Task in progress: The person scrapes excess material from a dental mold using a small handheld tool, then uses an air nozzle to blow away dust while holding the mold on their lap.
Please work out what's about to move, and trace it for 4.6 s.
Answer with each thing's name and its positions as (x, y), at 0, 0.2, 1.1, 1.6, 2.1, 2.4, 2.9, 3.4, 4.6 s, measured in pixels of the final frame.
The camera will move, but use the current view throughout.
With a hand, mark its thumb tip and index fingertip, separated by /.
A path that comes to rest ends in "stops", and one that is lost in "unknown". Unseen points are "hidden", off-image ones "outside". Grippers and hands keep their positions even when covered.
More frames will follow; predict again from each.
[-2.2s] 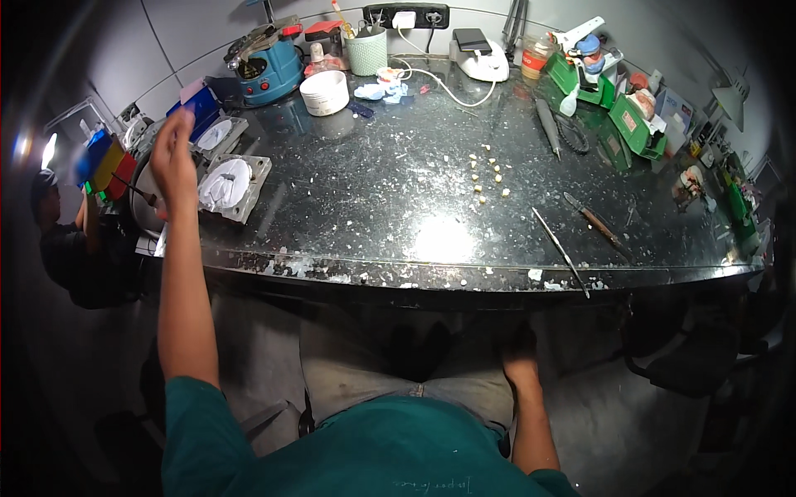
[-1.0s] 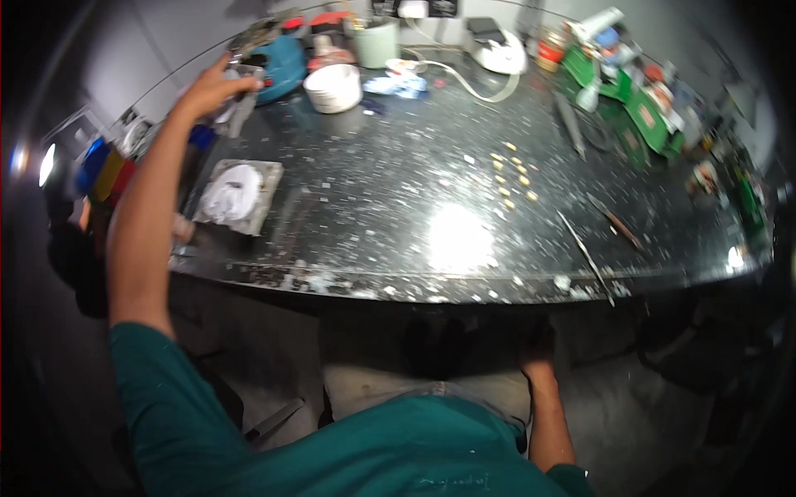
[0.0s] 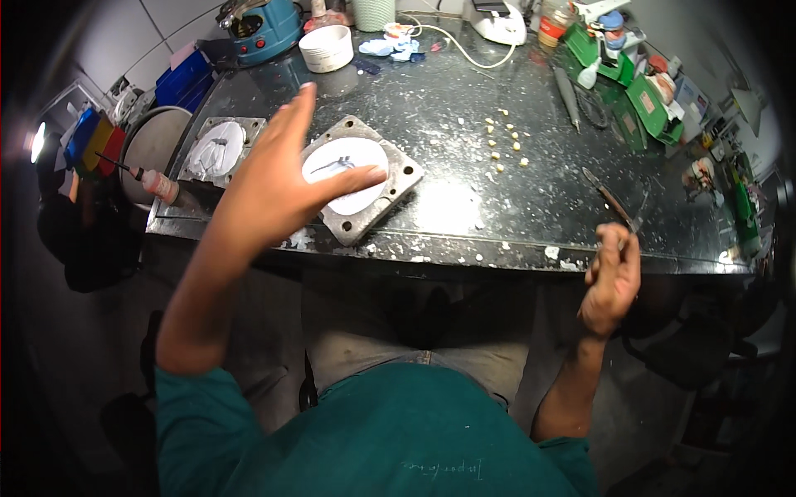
metal dental flask with white plaster mold: (352, 178) (352, 178) (362, 187) (373, 193) (384, 195) stops
thin metal carving tool: (621, 246) (599, 283) (487, 220) (460, 222) (476, 217) (476, 213) (473, 237) (457, 254) (445, 260)
left hand: (366, 184)/(308, 104) (282, 317)/(272, 280) (372, 250)/(325, 150) (369, 233)/(314, 161) (388, 240)/(353, 144) (386, 238)/(363, 151) (380, 232)/(362, 152) (380, 227)/(358, 153) (376, 220)/(355, 154)
right hand: (616, 240)/(603, 233) (624, 252)/(559, 243) (440, 211)/(431, 193) (407, 231)/(391, 208) (421, 230)/(410, 214) (421, 230)/(407, 216) (419, 238)/(401, 220) (410, 230)/(393, 219) (402, 232)/(386, 213)

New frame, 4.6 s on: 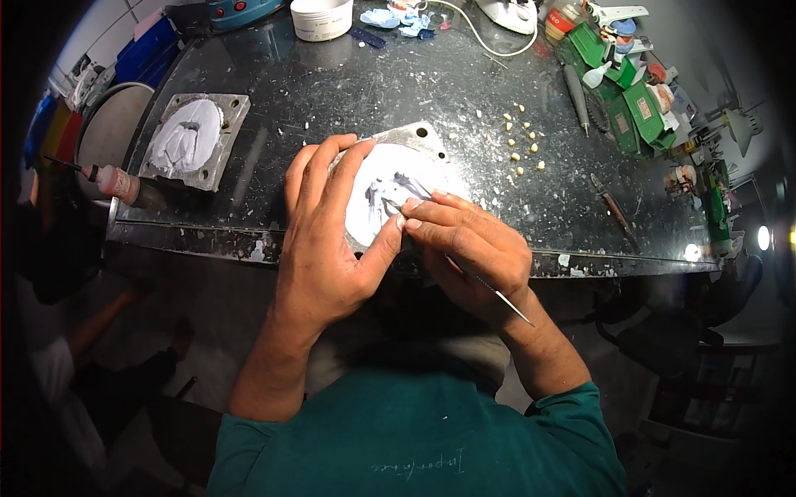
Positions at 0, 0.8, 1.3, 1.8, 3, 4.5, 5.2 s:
thin metal carving tool: (461, 267) (459, 264) (454, 265) (447, 270) (443, 275) (470, 275) (499, 267)
left hand: (389, 225)/(367, 148) (397, 225)/(360, 154) (397, 228)/(340, 156) (392, 228)/(343, 156) (387, 229)/(340, 158) (410, 239)/(345, 157) (408, 266)/(355, 155)
right hand: (422, 242)/(411, 224) (420, 239)/(419, 215) (417, 249)/(421, 229) (414, 245)/(416, 234) (407, 249)/(408, 232) (436, 254)/(441, 236) (457, 248)/(466, 239)

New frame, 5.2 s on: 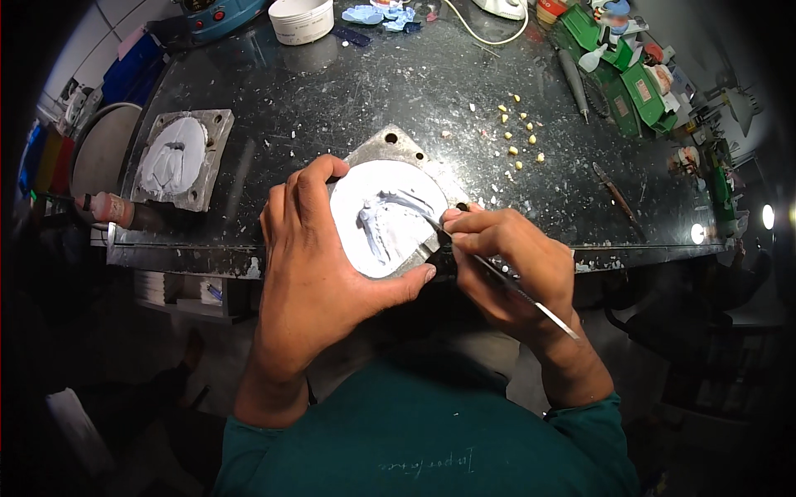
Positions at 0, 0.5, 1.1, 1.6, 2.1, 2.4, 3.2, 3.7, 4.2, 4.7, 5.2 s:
metal dental flask with white plaster mold: (389, 215) (388, 211) (385, 212) (387, 209) (371, 217) (376, 217) (379, 222) stops
thin metal carving tool: (499, 272) (482, 276) (482, 268) (479, 262) (510, 267) (511, 278) (511, 278) (513, 269) (502, 279) (493, 276) (526, 270)
left hand: (406, 273)/(342, 164) (404, 267)/(342, 164) (403, 266)/(341, 166) (389, 269)/(339, 152) (411, 269)/(382, 143) (421, 250)/(383, 145) (414, 252)/(394, 149) (413, 248)/(396, 150) (406, 246)/(397, 152) (406, 238)/(397, 154) (400, 257)/(396, 147)
right hand: (454, 254)/(462, 245) (444, 248)/(449, 240) (438, 246)/(441, 235) (434, 250)/(439, 237) (469, 268)/(462, 253) (468, 277)/(460, 260) (469, 269)/(460, 262) (467, 263)/(465, 257) (459, 261)/(452, 254) (450, 252)/(446, 250) (467, 263)/(466, 248)

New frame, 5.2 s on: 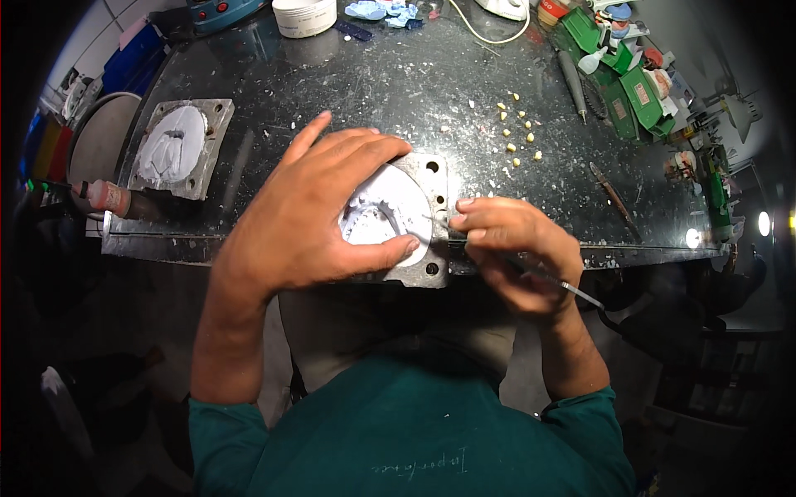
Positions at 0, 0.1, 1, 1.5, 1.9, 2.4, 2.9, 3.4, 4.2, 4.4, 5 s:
metal dental flask with white plaster mold: (379, 216) (377, 214) (378, 206) (379, 206) (384, 200) (362, 200) (364, 202) (365, 206) (361, 193) (360, 194) (374, 198)
thin metal carving tool: (522, 263) (499, 263) (492, 257) (502, 242) (472, 269) (476, 264) (475, 266) (481, 263) (480, 231) (474, 219) (471, 142)
left hand: (397, 248)/(397, 139) (414, 274)/(394, 129) (403, 223)/(420, 132) (410, 217)/(423, 137) (404, 224)/(426, 140) (397, 243)/(366, 126) (395, 236)/(372, 131) (389, 256)/(391, 124) (381, 264)/(346, 124) (389, 245)/(336, 125) (414, 250)/(340, 133)
right hand: (464, 255)/(463, 240) (463, 256)/(458, 243) (450, 250)/(446, 234) (457, 240)/(457, 227) (439, 241)/(438, 231) (433, 260)/(434, 242) (431, 251)/(430, 240) (436, 251)/(436, 236) (432, 226)/(436, 202) (417, 217)/(424, 196) (418, 163)/(407, 143)

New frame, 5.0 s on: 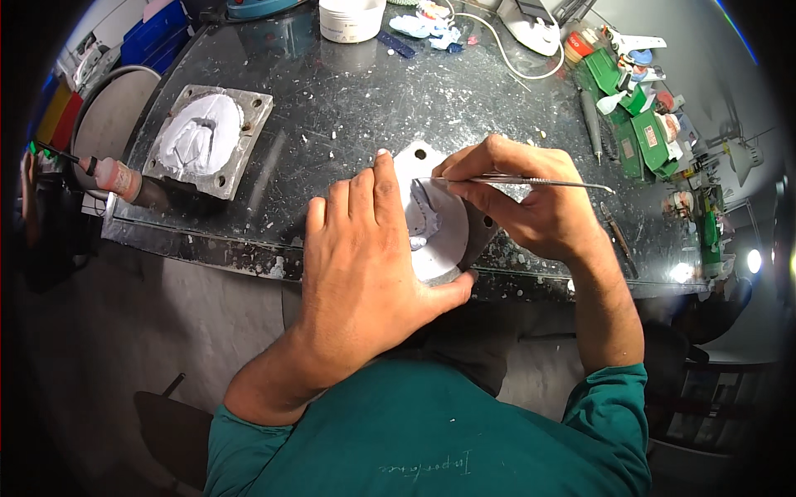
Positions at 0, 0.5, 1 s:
thin metal carving tool: (516, 181) (514, 214) (505, 224)
right hand: (462, 193)/(456, 174) (458, 208)/(462, 192) (460, 213)/(467, 207)

